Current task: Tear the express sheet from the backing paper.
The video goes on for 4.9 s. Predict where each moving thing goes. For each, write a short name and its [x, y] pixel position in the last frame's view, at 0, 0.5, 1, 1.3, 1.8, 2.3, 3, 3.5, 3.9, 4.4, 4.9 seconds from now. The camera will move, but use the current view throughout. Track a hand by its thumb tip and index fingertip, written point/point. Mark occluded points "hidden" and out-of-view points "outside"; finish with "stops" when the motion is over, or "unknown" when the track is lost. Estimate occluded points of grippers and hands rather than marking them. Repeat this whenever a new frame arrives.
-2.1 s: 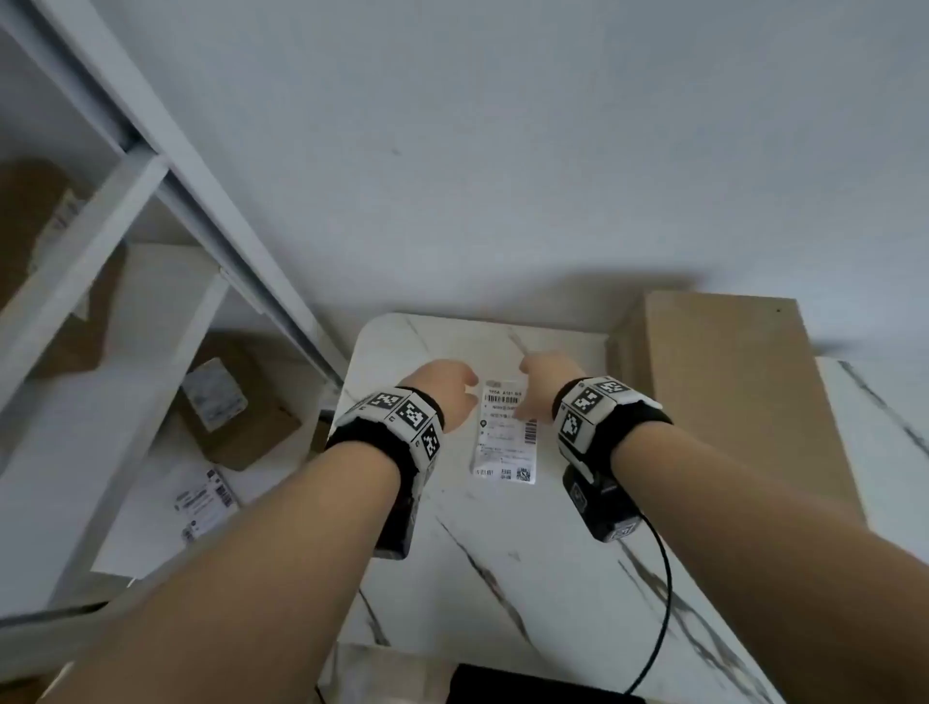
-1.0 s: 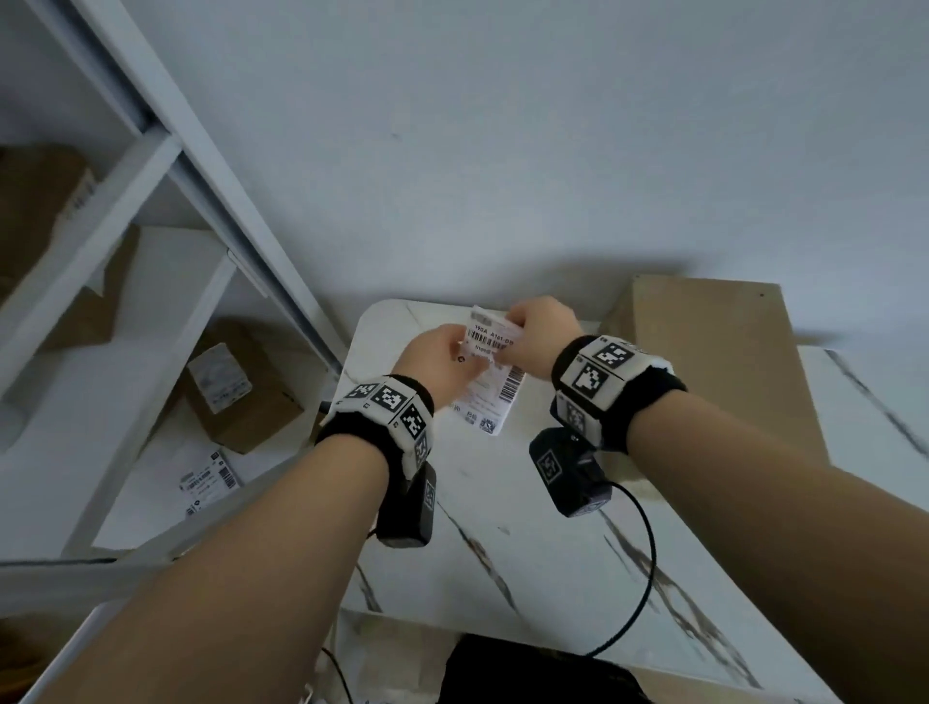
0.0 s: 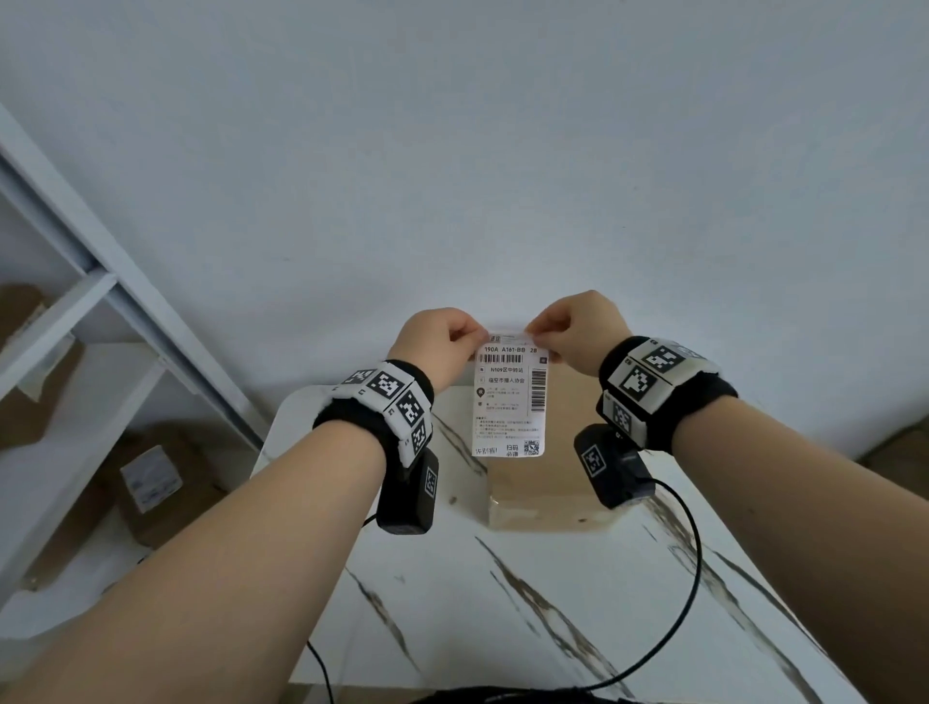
white printed express label: [511, 396] [527, 401] [522, 404] [523, 402] [515, 380] [521, 364] [518, 362] [516, 363] [506, 354] [439, 350] [383, 387]
blank white backing paper: hidden hidden hidden hidden [512, 393] [518, 381] [515, 381] [515, 381] [500, 383] [383, 380] [340, 464]
left hand: [485, 331]/[487, 343] [503, 332]/[501, 340] [510, 335]/[512, 345] [512, 334]/[514, 341] [514, 330]/[521, 338] [517, 329]/[525, 336] [515, 331]/[525, 337] [513, 332]/[524, 333] [499, 327]/[506, 333] [347, 398]/[348, 384] [314, 495]/[315, 501]
right hand: [536, 333]/[527, 334] [517, 338]/[516, 342] [515, 345]/[518, 349] [516, 344]/[522, 349] [523, 336]/[520, 339] [533, 332]/[527, 332] [528, 332]/[524, 335] [527, 335]/[522, 338] [534, 325]/[519, 335] [486, 334]/[470, 336] [439, 370]/[421, 375]

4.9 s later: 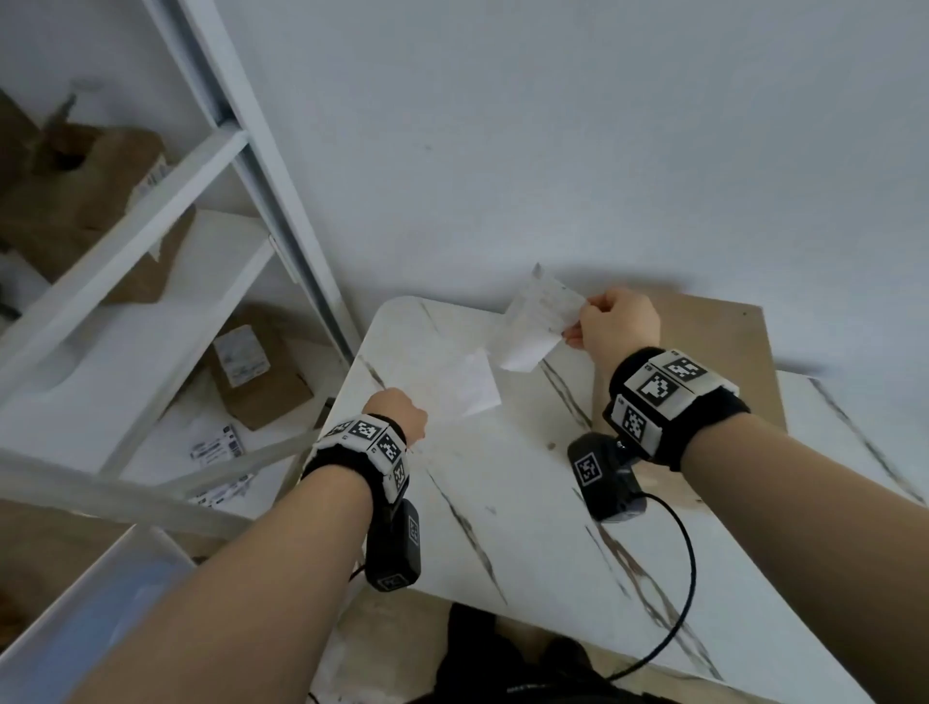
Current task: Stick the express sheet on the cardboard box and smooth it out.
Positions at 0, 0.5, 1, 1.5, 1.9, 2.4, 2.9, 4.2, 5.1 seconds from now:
white printed express label: [534, 319] [526, 316] [547, 287] [645, 277] [683, 305] [736, 343] [718, 366] [713, 375] [709, 381]
blank white backing paper: [456, 389] [448, 415] [491, 406] stops
left hand: [421, 413]/[416, 418] [421, 420]/[414, 413] [531, 286]/[529, 308] [608, 267]/[595, 269] [660, 245]/[642, 253] [705, 349]/[695, 302] [699, 399]/[684, 340] [685, 410]/[665, 386] [681, 412]/[657, 390]
right hand: [589, 312]/[576, 314] [563, 318]/[552, 321] [560, 310]/[549, 305] [682, 262]/[688, 228] [726, 283]/[716, 280] [764, 354]/[786, 350] [751, 371]/[771, 370] [762, 379]/[765, 377] [762, 381]/[748, 376]

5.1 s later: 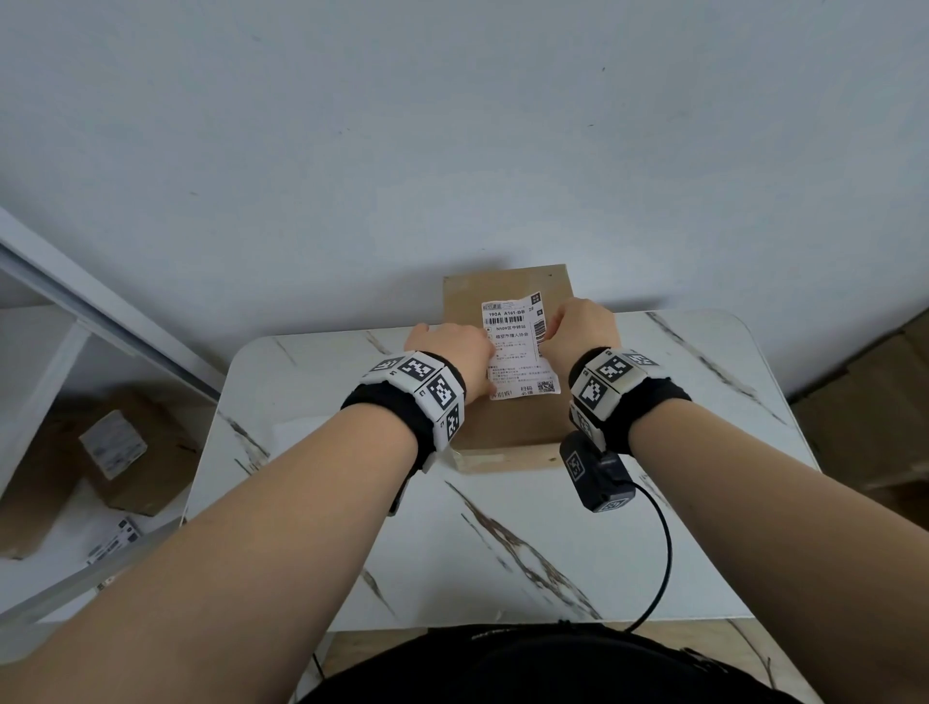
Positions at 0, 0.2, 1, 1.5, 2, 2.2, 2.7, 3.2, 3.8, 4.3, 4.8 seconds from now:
left hand: [500, 384]/[482, 368] [501, 387]/[483, 369] [497, 385]/[488, 365] [504, 351]/[487, 342] [487, 344]/[492, 334] [485, 345]/[496, 325] [494, 342]/[498, 330] [494, 347]/[489, 301] [501, 360]/[500, 317] [513, 378]/[499, 320] [508, 408]/[511, 365]
right hand: [559, 335]/[546, 334] [559, 339]/[546, 334] [567, 334]/[563, 335] [524, 351]/[519, 326] [519, 366]/[504, 305] [518, 367]/[500, 300] [512, 368]/[523, 306] [512, 371]/[523, 302] [514, 368]/[514, 300] [535, 377]/[523, 333] [540, 375]/[525, 341]

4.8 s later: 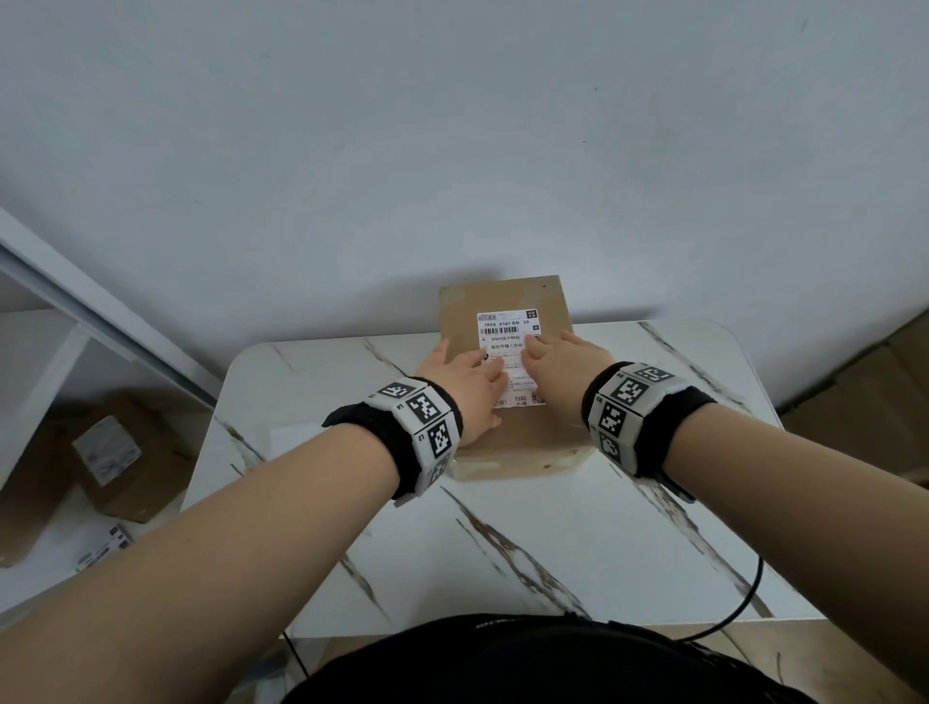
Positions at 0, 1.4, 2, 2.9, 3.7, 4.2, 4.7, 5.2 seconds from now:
left hand: [503, 412]/[506, 371] [502, 440]/[509, 393] [503, 409]/[504, 390] [501, 406]/[488, 318] [496, 420]/[489, 325] [496, 451]/[497, 392] [497, 401]/[489, 350] [496, 409]/[483, 338]
right hand: [535, 380]/[520, 348] [537, 427]/[536, 378] [537, 378]/[526, 342] [504, 358]/[486, 309] [556, 413]/[508, 385] [520, 424]/[513, 376] [518, 398]/[525, 346] [525, 409]/[515, 301]

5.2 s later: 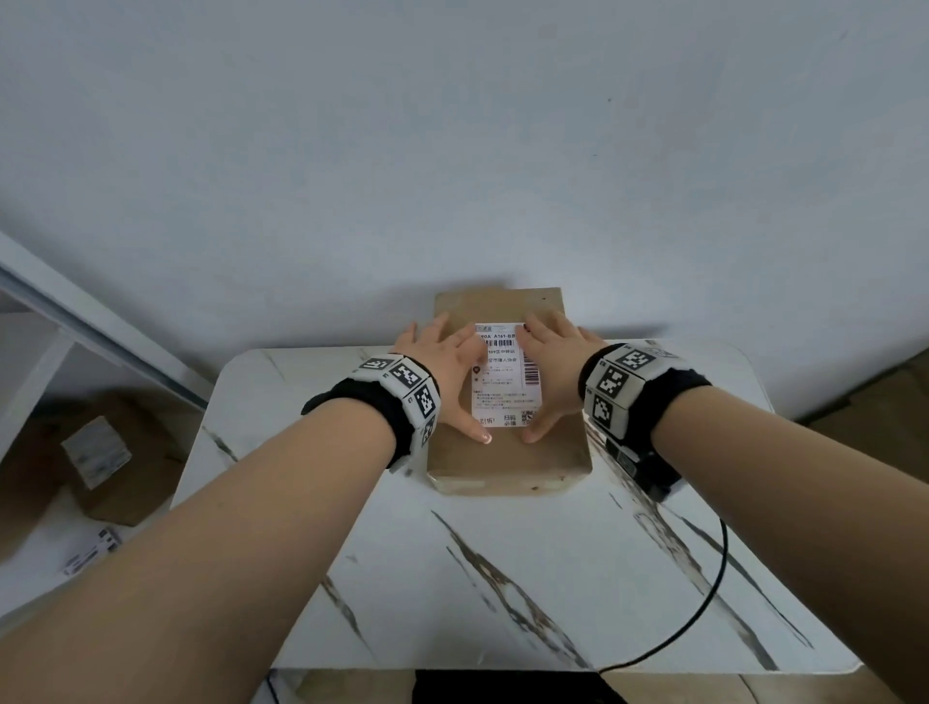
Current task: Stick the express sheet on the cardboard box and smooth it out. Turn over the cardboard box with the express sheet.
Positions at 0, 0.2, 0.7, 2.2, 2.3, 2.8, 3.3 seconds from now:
white printed express label: [505, 375] [505, 375] [504, 382] [490, 366] [488, 366] [489, 366] [481, 371]
brown rectangular cardboard box: [507, 392] [507, 392] [503, 396] [492, 310] stops
left hand: [490, 440]/[480, 360] [489, 441]/[479, 361] [488, 406]/[432, 320] [422, 292]/[400, 302] [419, 291]/[400, 300] [420, 292]/[400, 300] [421, 309]/[392, 287]
right hand: [521, 441]/[515, 322] [521, 441]/[517, 320] [517, 404]/[565, 310] [544, 331]/[568, 318] [544, 329]/[567, 317] [545, 340]/[570, 334] [534, 362]/[536, 384]

